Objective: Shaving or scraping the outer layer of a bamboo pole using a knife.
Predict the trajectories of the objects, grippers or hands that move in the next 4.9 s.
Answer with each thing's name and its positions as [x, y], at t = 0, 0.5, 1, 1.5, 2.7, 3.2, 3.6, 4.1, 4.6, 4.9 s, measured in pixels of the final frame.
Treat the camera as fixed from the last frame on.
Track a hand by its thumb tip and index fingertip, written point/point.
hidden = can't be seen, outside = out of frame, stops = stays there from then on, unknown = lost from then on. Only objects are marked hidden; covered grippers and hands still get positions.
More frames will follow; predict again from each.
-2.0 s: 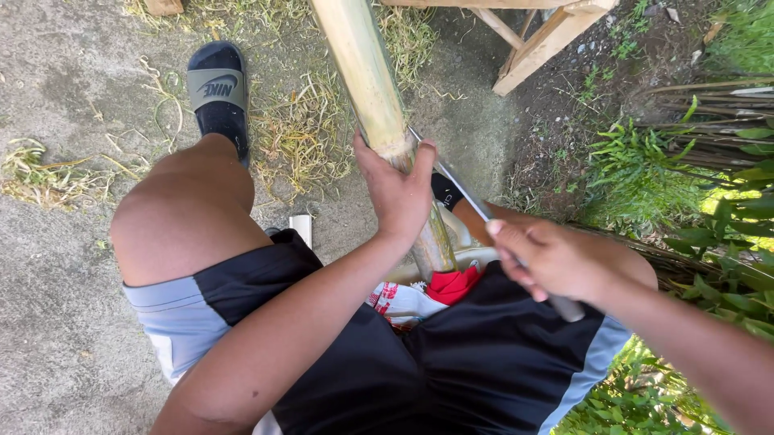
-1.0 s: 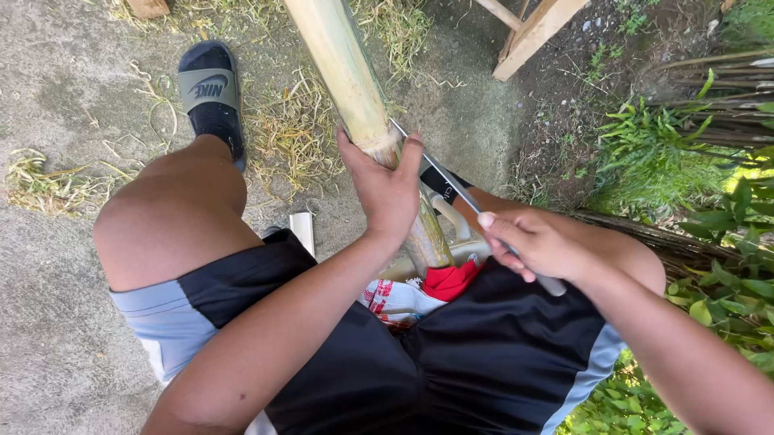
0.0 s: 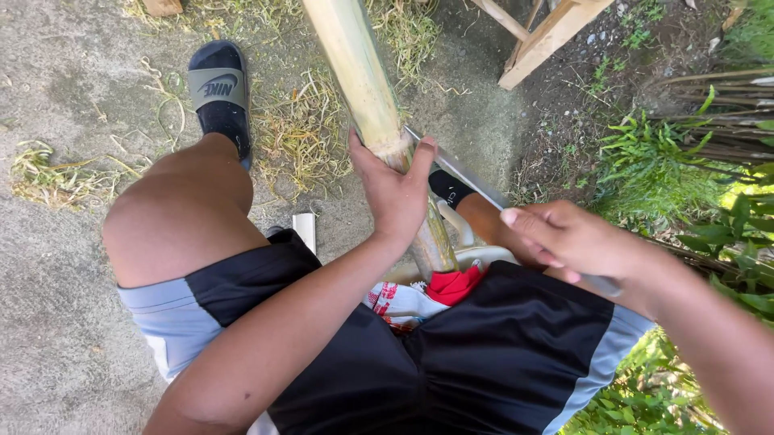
long steel knife: [501, 207] [468, 210] [514, 174] [490, 198] [510, 178] [469, 201] [516, 173] [469, 183] [493, 177] [455, 197]
left hand: [430, 140]/[353, 120] [421, 135]/[347, 122] [429, 133]/[348, 121] [425, 138]/[349, 118] [428, 127]/[349, 109] [417, 130]/[348, 111] [429, 129]/[348, 109] [415, 126]/[345, 105] [427, 127]/[347, 109] [415, 124]/[349, 107]
right hand: [507, 210]/[538, 250] [477, 223]/[490, 259] [516, 184]/[555, 215] [504, 208]/[528, 243] [510, 189]/[549, 215] [478, 219]/[493, 251] [511, 186]/[543, 209] [479, 202]/[494, 231] [502, 190]/[526, 218] [465, 213]/[475, 247]

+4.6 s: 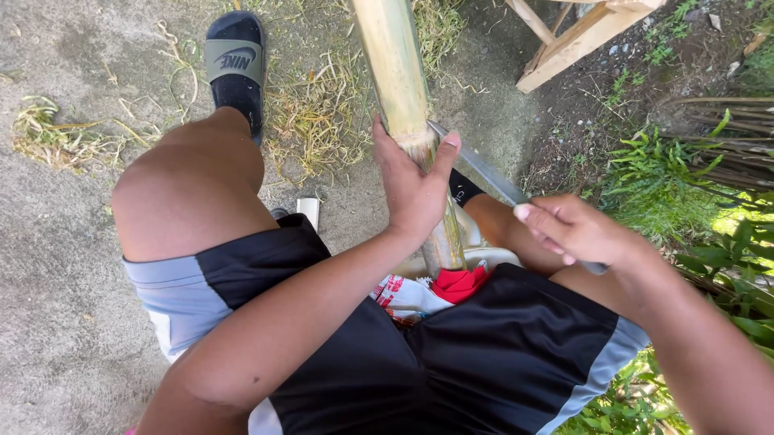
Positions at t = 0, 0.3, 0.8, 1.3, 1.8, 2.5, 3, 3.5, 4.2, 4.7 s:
long steel knife: [514, 197] [474, 212] [530, 188] [502, 197] [512, 198] [492, 199] [449, 219] [486, 207] [494, 204] [476, 209]
bamboo pole: [408, 121] [404, 128] [399, 125] [398, 127] [396, 130] [391, 127] [387, 139] stops
left hand: [456, 141]/[377, 114] [445, 137]/[380, 112] [452, 140]/[368, 117] [447, 138]/[368, 118] [446, 145]/[369, 116] [438, 140]/[366, 115] [426, 144]/[370, 117] [432, 149]/[371, 120] [429, 149]/[377, 124] [426, 146]/[377, 127]
right hand: [522, 211]/[542, 241] [482, 230]/[488, 265] [530, 201]/[555, 230] [511, 213]/[531, 243] [519, 213]/[538, 242] [501, 215]/[521, 244] [462, 240]/[465, 277] [493, 225]/[511, 260] [510, 229]/[514, 212] [490, 234]/[506, 236]

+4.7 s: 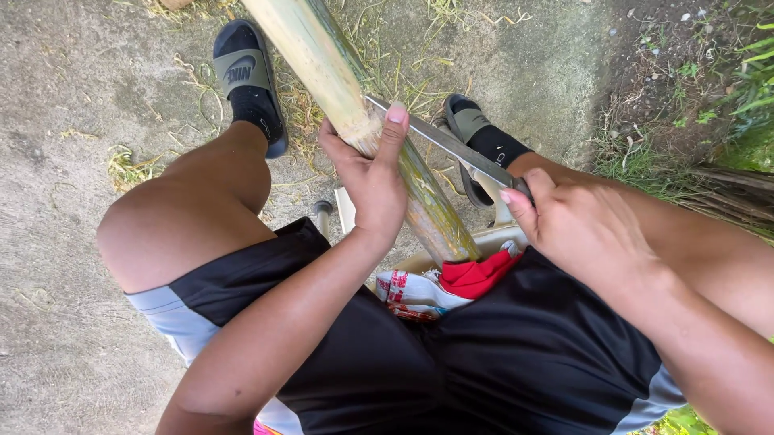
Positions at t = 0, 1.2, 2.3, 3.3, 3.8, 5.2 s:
long steel knife: [489, 169] [470, 184] [475, 181] [486, 149] [470, 163] [480, 150]
bamboo pole: [354, 121] [356, 125] [360, 120] [349, 100] [350, 98] [351, 105]
right hand: [506, 198]/[535, 195] [487, 216]/[521, 218] [485, 211]/[507, 198] [499, 162]/[527, 177] [478, 179]/[515, 200] [491, 166]/[522, 190]

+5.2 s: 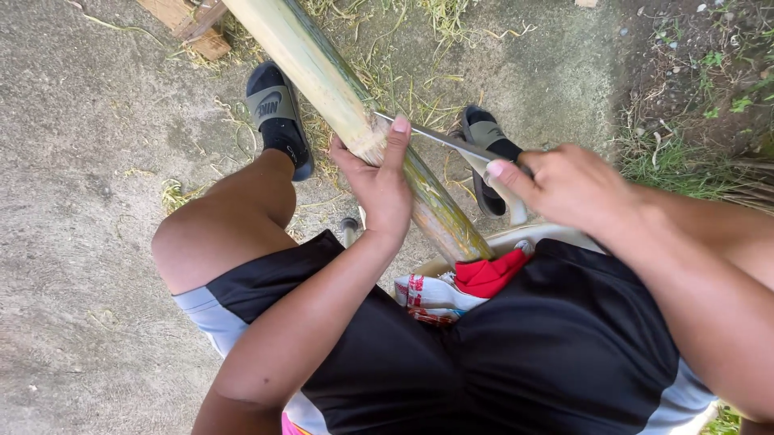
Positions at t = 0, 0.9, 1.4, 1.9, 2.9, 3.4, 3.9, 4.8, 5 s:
long steel knife: [484, 153] [483, 145] [450, 165] [441, 167] [474, 125] [478, 118] [489, 104] [420, 111] [413, 106]
bamboo pole: [354, 124] [353, 128] [357, 126] [353, 127] [368, 121] [382, 110] [377, 101] stops
left hand: [400, 124]/[357, 118] [400, 125]/[355, 116] [388, 117]/[352, 115] [389, 119]/[352, 116] [396, 121]/[355, 107] [74, 132]/[35, 125] [424, 129]/[377, 111] [379, 93]/[383, 97] [348, 121]/[379, 102]
right hand: [493, 167]/[531, 189] [494, 161]/[535, 179] [466, 180]/[486, 213] [456, 188]/[475, 209] [483, 134]/[493, 190] [485, 138]/[510, 169] [486, 124]/[509, 127] [432, 132]/[462, 149] [433, 121]/[451, 152]

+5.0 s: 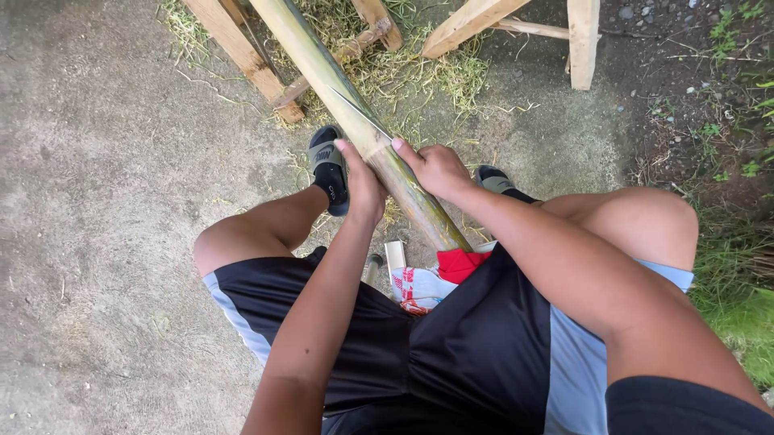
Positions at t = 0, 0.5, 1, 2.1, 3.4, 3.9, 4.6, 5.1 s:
long steel knife: [387, 135] [391, 143] [360, 131] [393, 150] stops
left hand: [343, 142]/[373, 141] [366, 140]/[373, 142] [349, 132]/[374, 144] [348, 139]/[367, 147] [346, 138]/[374, 144] [351, 127]/[373, 150] [331, 134]/[353, 129] [347, 131]/[359, 136]
right hand: [397, 142]/[421, 175] [398, 153]/[432, 173] [373, 139]/[404, 166] [398, 161]/[435, 175] [397, 152]/[427, 176] [391, 157]/[423, 175] [402, 153]/[435, 179] [396, 160]/[429, 178]

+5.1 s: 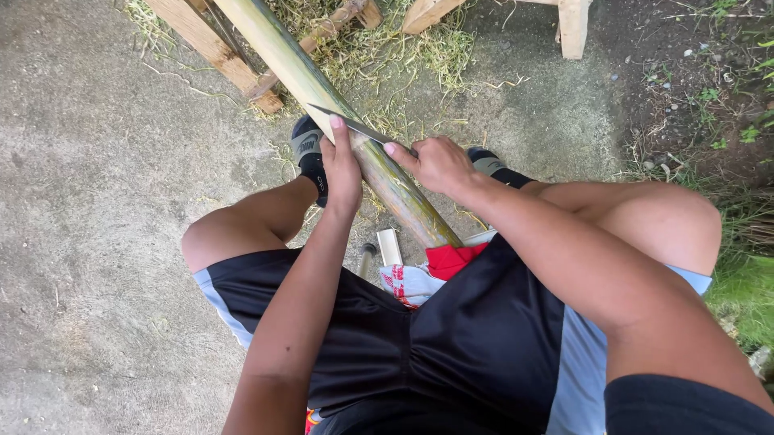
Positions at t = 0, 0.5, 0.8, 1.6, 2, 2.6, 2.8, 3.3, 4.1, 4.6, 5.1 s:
long steel knife: [379, 137] [381, 116] [387, 138] [407, 182] [407, 184] [402, 183] [410, 178] [402, 185] [412, 178] [405, 182] [419, 176]
bamboo pole: [337, 121] [351, 123] [334, 130] [331, 142] [329, 146] [333, 150] stops
left hand: [333, 122]/[347, 125] [325, 114]/[355, 122] [336, 142]/[344, 138] [346, 147]/[342, 143] [348, 150]/[344, 149] [347, 146]/[345, 150] [346, 149]/[344, 150] [342, 148]/[343, 149] [348, 147]/[344, 150] [346, 143]/[342, 148] [352, 146]/[343, 149]
right hand: [387, 151]/[424, 168] [394, 127]/[420, 172] [397, 144]/[435, 170] [412, 194]/[447, 217] [413, 189]/[450, 209] [409, 187]/[445, 209] [416, 188]/[449, 209] [405, 196]/[440, 208] [416, 189]/[456, 209] [416, 193]/[446, 230] [422, 180]/[456, 197]

